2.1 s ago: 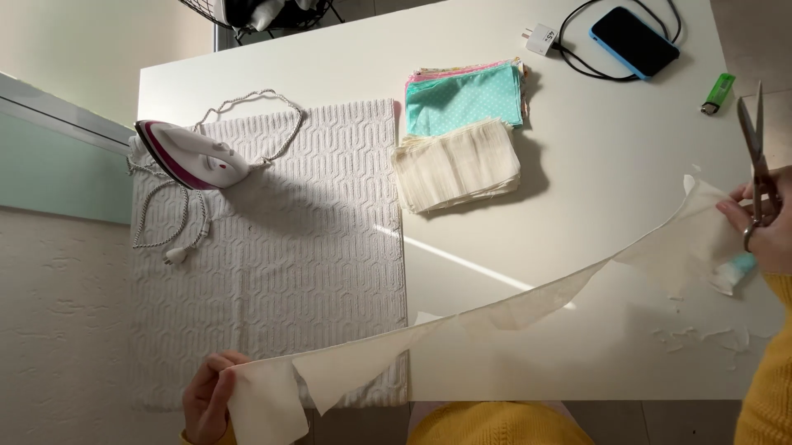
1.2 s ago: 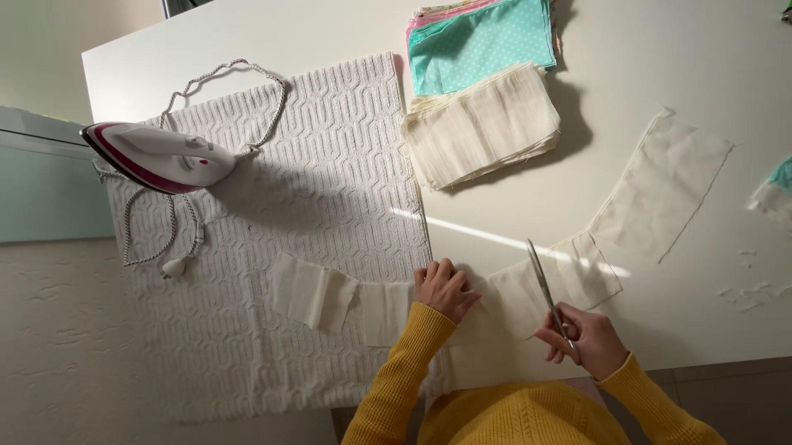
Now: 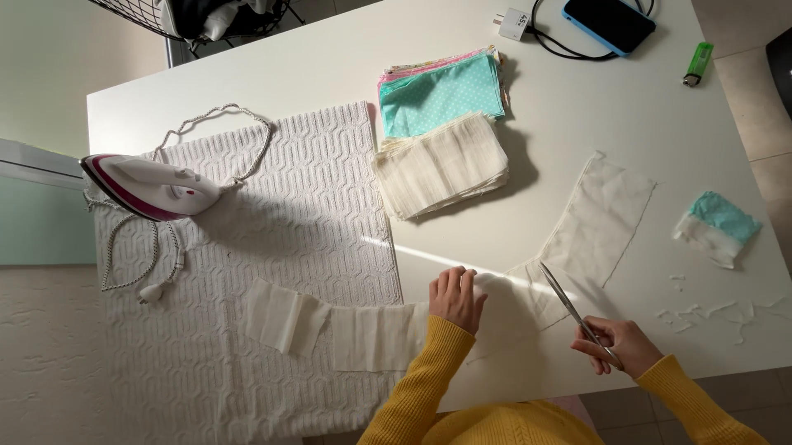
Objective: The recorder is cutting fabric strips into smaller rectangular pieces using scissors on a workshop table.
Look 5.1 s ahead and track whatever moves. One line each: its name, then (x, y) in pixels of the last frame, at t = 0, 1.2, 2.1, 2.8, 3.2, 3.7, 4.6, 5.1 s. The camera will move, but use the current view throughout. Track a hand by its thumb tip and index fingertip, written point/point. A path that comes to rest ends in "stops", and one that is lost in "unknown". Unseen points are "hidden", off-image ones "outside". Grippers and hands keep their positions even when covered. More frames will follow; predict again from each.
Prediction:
metal scissors: (582, 319) (642, 224) (681, 137) (660, 136) stops
cream fabric rectangle: (600, 222) (622, 203) (645, 203) (668, 233) (551, 330) (512, 315) (540, 269) (458, 174)
cream fabric rectangle: (501, 309) (524, 294) (524, 294) (524, 294) (524, 294) (524, 294) (551, 280) (466, 180)
left hand: (488, 300)/(474, 275) (612, 286)/(586, 243) (625, 228)/(605, 198) (657, 258)/(658, 251) (502, 329)/(496, 329) (461, 319)/(450, 316) (493, 283)/(480, 283) (395, 173)/(379, 152)
right hand: (569, 343)/(579, 348) (649, 250)/(663, 249) (687, 168)/(701, 154) (688, 247)/(683, 230) (583, 289)/(574, 282) (538, 274)/(544, 269) (573, 248)/(578, 239) (495, 148)/(503, 118)

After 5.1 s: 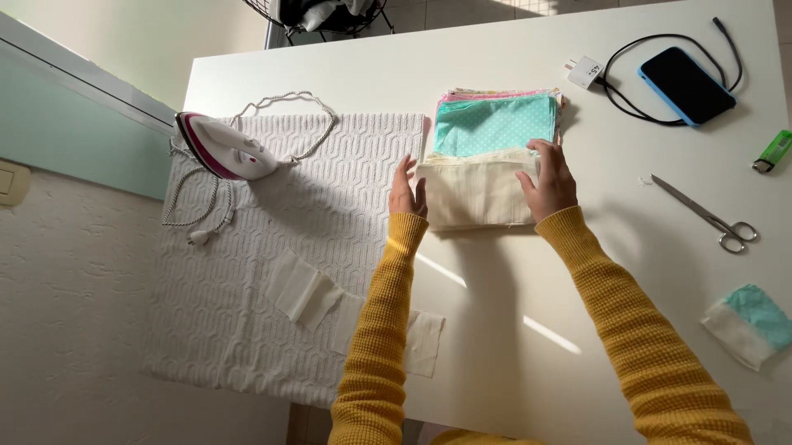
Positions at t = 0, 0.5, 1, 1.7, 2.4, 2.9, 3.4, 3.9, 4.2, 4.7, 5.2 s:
metal scissors: (708, 218) (708, 218) (708, 218) (708, 218) (708, 218) (707, 221) (773, 290) outside outside (580, 404) (501, 363)
cream fabric strip: (340, 315) (376, 320) (467, 307) (506, 316) (516, 334) (516, 334) (516, 334) (516, 334) (548, 329) (576, 321) (569, 314)
cream fabric rectangle: hidden hidden hidden hidden hidden hidden hidden hidden hidden (451, 331) (425, 317)
bunch of white fabric trimmings: (723, 402) (723, 402) (723, 402) (677, 402) (705, 413) stops
left hand: (417, 177)/(407, 154) (315, 276)/(309, 256) (476, 362)/(487, 339) (578, 396)/(576, 350) outside/(725, 408) (621, 371)/(615, 324) (678, 232)/(681, 188) outside/(752, 386) (641, 389)/(624, 335) (517, 357)/(521, 326) (471, 393)/(468, 356)
right hand: (517, 176)/(530, 150) (457, 335)/(443, 324) (556, 334)/(551, 323) (692, 384)/(694, 375) (769, 354)/outside (723, 243)/(742, 227) (764, 320)/(767, 331) outside outside/(771, 423) (565, 430)/(572, 424) (486, 380)/(497, 387)

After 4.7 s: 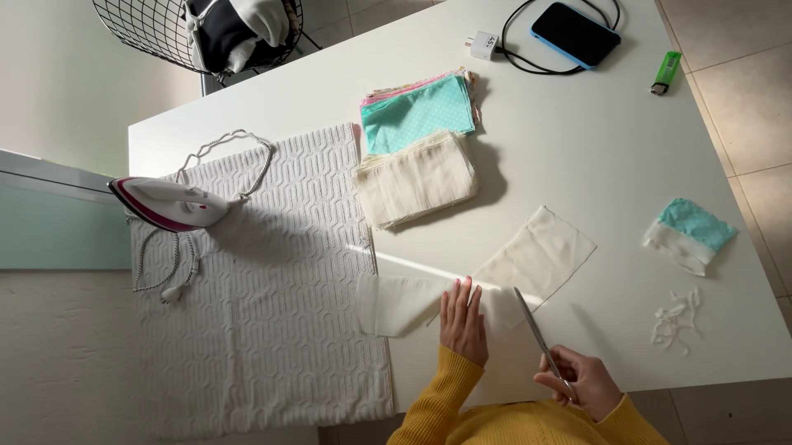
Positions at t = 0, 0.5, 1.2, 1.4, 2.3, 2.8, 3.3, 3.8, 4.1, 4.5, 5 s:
metal scissors: (544, 346) (469, 327) (559, 240) (614, 176) (604, 184) (604, 184) (604, 184) (606, 183) (592, 191) (599, 201) (599, 201)
cream fabric strip: (520, 269) (508, 263) (508, 263) (508, 263) (508, 263) (522, 264) (524, 268) (527, 264) (530, 276) (528, 283) (474, 272)
cream fabric rectangle: (415, 305) (394, 302) (405, 307) (416, 304) (518, 298) (522, 264) (525, 268) (526, 265) (530, 277) (527, 283) (474, 272)
left hand: (479, 316)/(474, 286) (449, 363)/(438, 327) (376, 275)/(350, 260) (381, 277)/(367, 268) (466, 305)/(464, 303) (472, 277)/(465, 282) (471, 282)/(458, 280) (574, 268)/(562, 229) (579, 301)/(579, 258) (554, 319)/(552, 278) (495, 306)/(495, 268)
right hand: (536, 374)/(544, 368) (460, 347)/(474, 352) (544, 270)/(560, 253) (621, 215)/(630, 191) (549, 279)/(546, 271) (539, 234)/(547, 224) (546, 231)/(555, 224) (615, 203)/(630, 194) (603, 214)/(612, 203) (556, 243)/(561, 239) (596, 282)/(606, 281)

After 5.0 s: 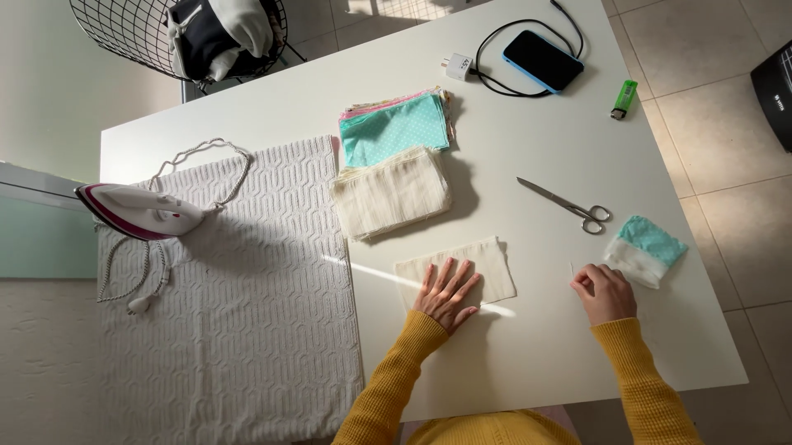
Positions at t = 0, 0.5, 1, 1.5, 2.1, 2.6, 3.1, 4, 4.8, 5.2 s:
cream fabric strip: (455, 277) (424, 284) (422, 284) (370, 326) (370, 326) (370, 326) (410, 316) (427, 304) (368, 173) hidden
cream fabric rectangle: (455, 277) (424, 284) (422, 284) (370, 326) (370, 326) (370, 326) (410, 316) (427, 304) (368, 173) hidden
left hand: (477, 311)/(476, 273) (444, 315)/(441, 279) (386, 299)/(382, 299) (473, 327)/(437, 307) (605, 311)/(599, 257) (508, 305)/(495, 274) (487, 321)/(458, 289) (401, 300)/(392, 297) (306, 177)/(294, 164) (336, 209)/(333, 184)
right hand: (575, 285)/(583, 283) (459, 265)/(473, 238) (435, 254)/(444, 242) (510, 290)/(508, 271) (668, 351)/(707, 319) (696, 308)/(734, 275) (513, 304)/(509, 277) (435, 284)/(431, 276) (410, 148)/(425, 139) (428, 177)/(451, 169)

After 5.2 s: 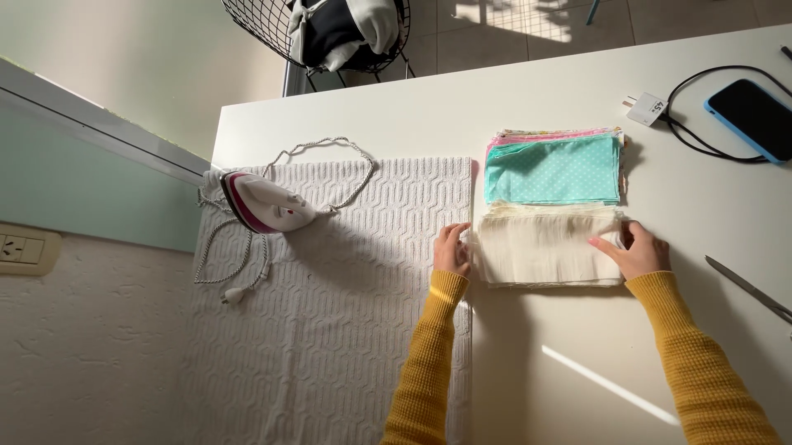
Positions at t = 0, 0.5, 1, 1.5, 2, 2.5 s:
stack of cream fabric pieces: (548, 247) (565, 312) (583, 356) (577, 357) (586, 348) (581, 356)
left hand: (462, 253)/(466, 225) (527, 303)/(509, 275) (544, 350)/(523, 321) (531, 348)/(529, 342) (549, 355)/(538, 342) (554, 355)/(529, 335)
right hand: (589, 242)/(615, 237) (608, 311)/(633, 299) (612, 356)/(621, 321) (601, 347)/(595, 337) (637, 359)/(631, 345) (600, 346)/(598, 314)

